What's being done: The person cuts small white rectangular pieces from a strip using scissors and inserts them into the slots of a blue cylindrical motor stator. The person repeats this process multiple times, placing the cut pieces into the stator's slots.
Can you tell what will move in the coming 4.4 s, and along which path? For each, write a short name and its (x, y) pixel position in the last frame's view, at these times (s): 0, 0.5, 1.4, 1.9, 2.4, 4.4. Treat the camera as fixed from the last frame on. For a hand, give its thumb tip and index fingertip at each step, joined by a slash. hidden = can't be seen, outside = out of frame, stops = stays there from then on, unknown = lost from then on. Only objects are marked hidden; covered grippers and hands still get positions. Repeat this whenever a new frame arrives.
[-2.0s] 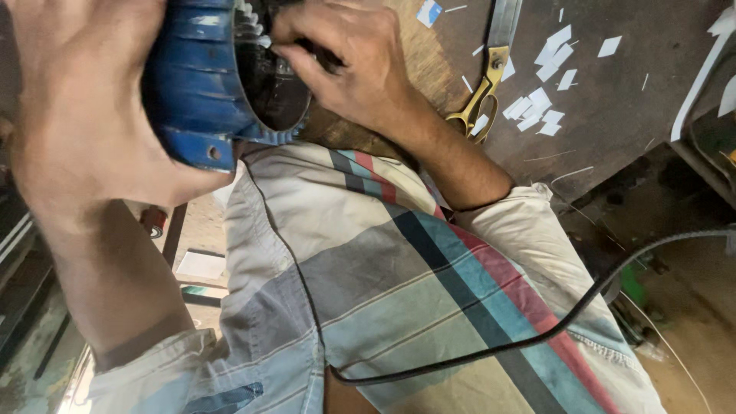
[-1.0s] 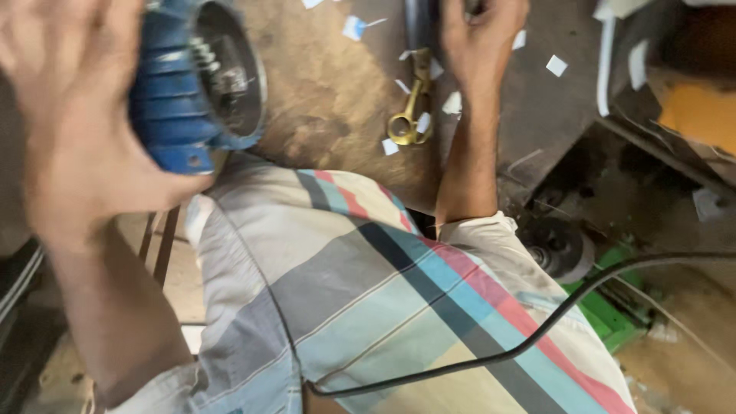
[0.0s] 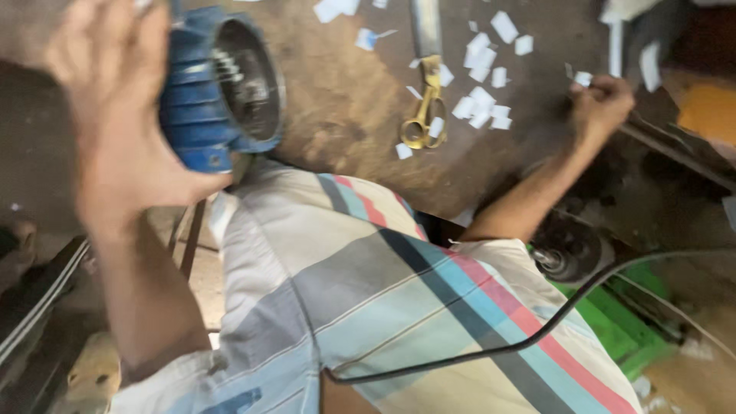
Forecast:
blue finned motor stator: (219, 90) (215, 85) (216, 94) (207, 102) (217, 106) (215, 122)
small white paper piece: (583, 78) (337, 33) (244, 71) (212, 56) (218, 46) (212, 64)
left hand: (231, 151)/(157, 11) (231, 160)/(159, 9) (237, 178)/(154, 21) (226, 164)/(166, 43) (225, 172)/(169, 48) (223, 180)/(174, 76)
right hand: (587, 78)/(592, 71) (375, 52)/(373, 42) (261, 96)/(266, 93) (252, 88)/(255, 85) (260, 85)/(257, 79) (255, 94)/(252, 86)

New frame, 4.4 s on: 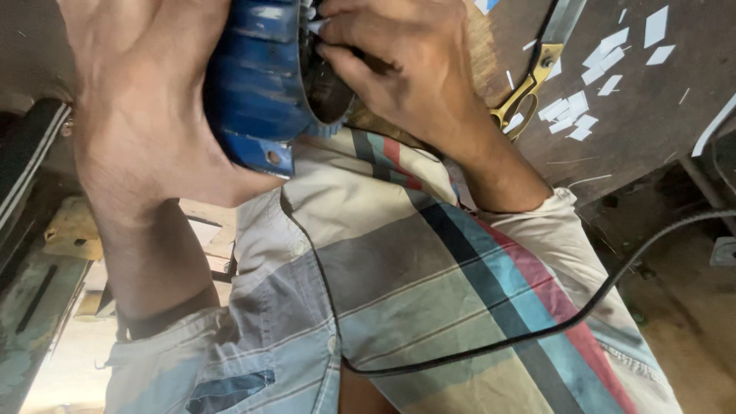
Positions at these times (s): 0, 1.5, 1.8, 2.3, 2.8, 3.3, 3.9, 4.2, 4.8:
blue finned motor stator: (276, 78) (286, 69) (283, 67) (280, 70) (277, 76) (279, 85) (271, 83) (276, 86) outside
small white paper piece: hidden hidden (353, 27) (484, 100) stops
small white paper piece: hidden hidden hidden (319, 41) (314, 22) (311, 28) (318, 41) (316, 40) hidden
left hand: (267, 151)/outside (278, 148)/outside (269, 146)/outside (280, 155)/outside (266, 140)/(242, 10) (269, 152)/(242, 16) (284, 168)/outside (286, 179)/outside unknown

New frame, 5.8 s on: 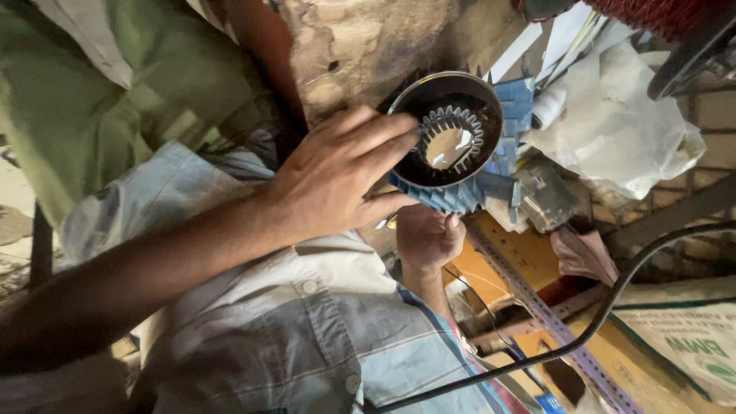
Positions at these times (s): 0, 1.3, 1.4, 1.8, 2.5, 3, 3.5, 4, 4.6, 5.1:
blue finned motor stator: (458, 138) (477, 169) (476, 168) (479, 165) (463, 176) (452, 179) (457, 202) (461, 223) (442, 235) (441, 237)
small white paper piece: (431, 218) (431, 218) (431, 218) (431, 218) (431, 218) (431, 218) (418, 219) (421, 207) (414, 216) (404, 206)
small white paper piece: hidden hidden hidden hidden hidden (458, 187) (473, 193) (484, 197) (446, 239) (443, 233)
left hand: (410, 207)/(405, 135) (442, 232)/(435, 168) (443, 229)/(436, 168) (444, 223)/(437, 168) (422, 215)/(422, 173) (413, 223)/(441, 185) unknown

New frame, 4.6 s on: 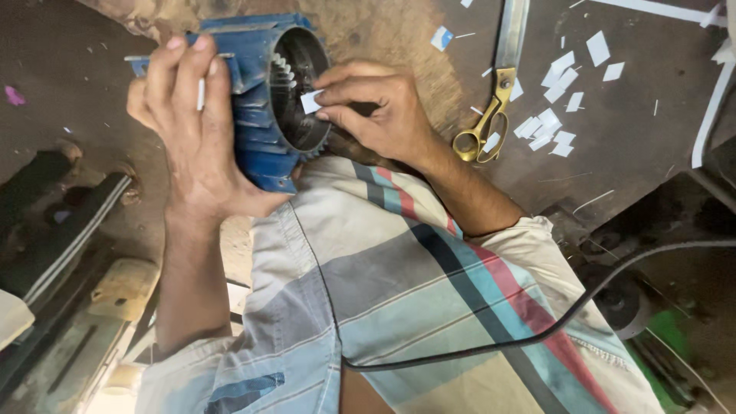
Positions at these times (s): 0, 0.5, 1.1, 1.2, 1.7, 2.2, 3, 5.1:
blue finned motor stator: (255, 98) (260, 101) (271, 112) (271, 111) (257, 114) (253, 120) (280, 92) hidden
small white paper piece: (201, 94) (233, 92) (238, 98) (232, 101) (210, 126) (194, 135) (239, 86) hidden
left hand: (305, 181)/(218, 60) (296, 162)/(244, 59) (305, 170)/(250, 66) (302, 171)/(245, 68) (302, 201)/(227, 89) (294, 218)/(217, 98) (317, 153)/(252, 57) unknown
right hand: (324, 113)/(322, 95) (313, 100)/(323, 95) (311, 102)/(318, 97) (323, 109)/(327, 97) (324, 115)/(318, 106) (316, 112)/(309, 87) (364, 99)/(344, 76) unknown

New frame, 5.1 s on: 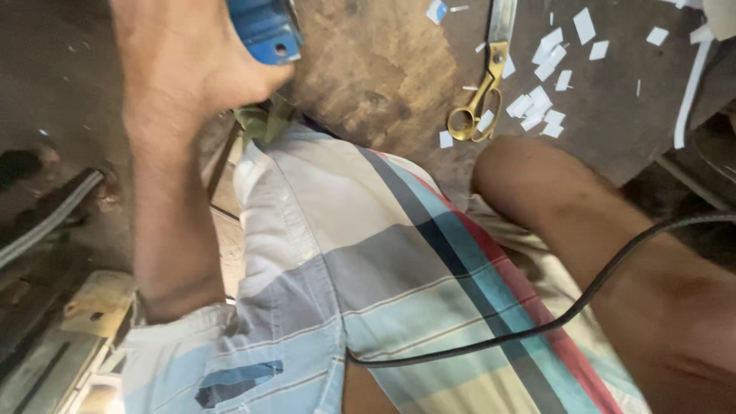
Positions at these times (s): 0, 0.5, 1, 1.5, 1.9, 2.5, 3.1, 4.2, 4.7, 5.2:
small white paper piece: hidden hidden outside outside outside (207, 1) (282, 4) (295, 79) (302, 76) (296, 21)
small white paper piece: hidden hidden hidden hidden outside outside (322, 39) (331, 117) (326, 120) (322, 62)

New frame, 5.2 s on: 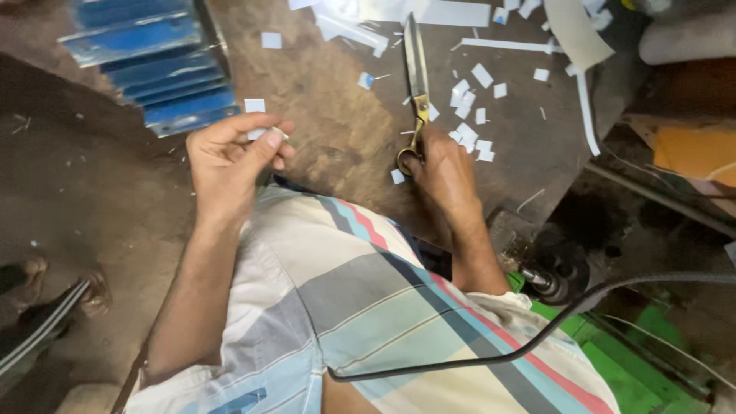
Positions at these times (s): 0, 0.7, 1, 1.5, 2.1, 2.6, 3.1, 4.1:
gold-handled scissors: (421, 107) (368, 180) (366, 177) (350, 186) (358, 183) (393, 92) stops
small white paper piece: (254, 106) (250, 57) (254, 75) (263, 88) (269, 91) (278, 98) (241, 114) (249, 152)
small white paper piece: (279, 133) (273, 93) (251, 111) (255, 123) (262, 123) (293, 126) (307, 151) (287, 172)
left hand: (276, 134)/(277, 120) (257, 87)/(271, 71) (271, 118)/(272, 90) (281, 125)/(279, 111) (285, 123)/(285, 117) (284, 122)/(286, 121) (273, 138)/(271, 133) (279, 179)/(275, 166)
right hand: (409, 158)/(421, 142) (437, 182)/(395, 201) (427, 188)/(386, 202) (399, 207)/(379, 214) (388, 218)/(389, 212) (389, 137)/(399, 110) (312, 154)/(316, 148) (300, 175)/(304, 167)

